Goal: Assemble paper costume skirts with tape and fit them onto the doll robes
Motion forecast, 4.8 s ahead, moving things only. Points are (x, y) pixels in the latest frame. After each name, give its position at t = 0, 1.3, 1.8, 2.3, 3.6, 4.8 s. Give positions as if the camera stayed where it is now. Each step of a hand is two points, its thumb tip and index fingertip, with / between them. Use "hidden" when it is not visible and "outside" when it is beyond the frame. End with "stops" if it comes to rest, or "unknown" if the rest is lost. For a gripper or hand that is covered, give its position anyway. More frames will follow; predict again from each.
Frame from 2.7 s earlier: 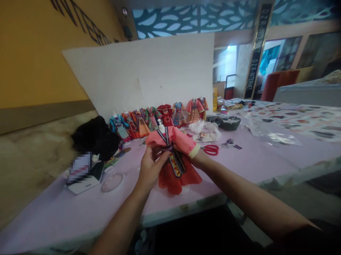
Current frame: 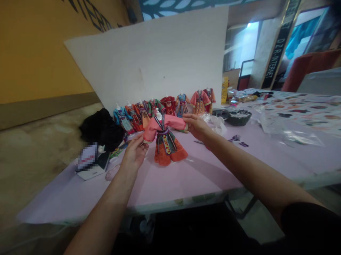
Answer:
left hand: (146, 137)/(142, 135) (150, 125)/(148, 119) (159, 135)/(150, 122) (162, 132)/(155, 120) (161, 134)/(155, 120) (160, 131)/(156, 121)
right hand: (182, 120)/(184, 117) (160, 123)/(158, 115) (161, 132)/(159, 124) (160, 134)/(157, 125) (156, 133)/(157, 126) (156, 130)/(158, 125)

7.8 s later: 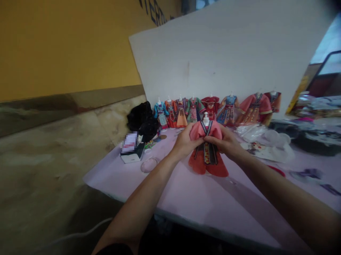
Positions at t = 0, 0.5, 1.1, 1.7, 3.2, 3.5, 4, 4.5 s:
left hand: (208, 137)/(200, 125) (208, 136)/(201, 124) (208, 136)/(201, 124) (207, 136)/(201, 123) (186, 138)/(186, 136) (184, 138)/(182, 131) (185, 139)/(183, 137) (181, 145)/(182, 144)
right hand: (203, 137)/(204, 130) (204, 136)/(205, 128) (204, 136)/(206, 129) (205, 135)/(207, 130) (230, 135)/(228, 131) (232, 133)/(231, 127) (229, 141)/(227, 136) (235, 119)/(233, 115)

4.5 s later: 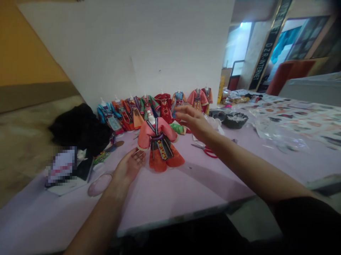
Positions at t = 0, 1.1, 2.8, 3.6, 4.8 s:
left hand: (137, 151)/(138, 149) (146, 150)/(138, 141) unknown
right hand: (176, 116)/(175, 112) (172, 156)/(171, 155) (179, 130)/(173, 119) (169, 139)/(167, 138) (176, 139)/(172, 132)

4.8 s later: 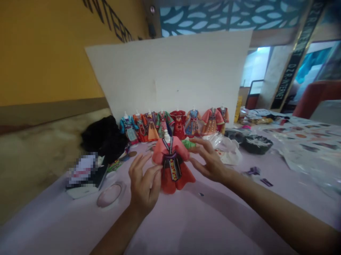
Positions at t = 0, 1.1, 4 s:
pink and orange doll costume on a mini mannequin: (172, 160) (154, 137) (142, 134)
left hand: (156, 172)/(161, 168) (157, 188)/(159, 191) unknown
right hand: (190, 159)/(186, 152) (148, 112)/(148, 112) (130, 111)/(129, 112)

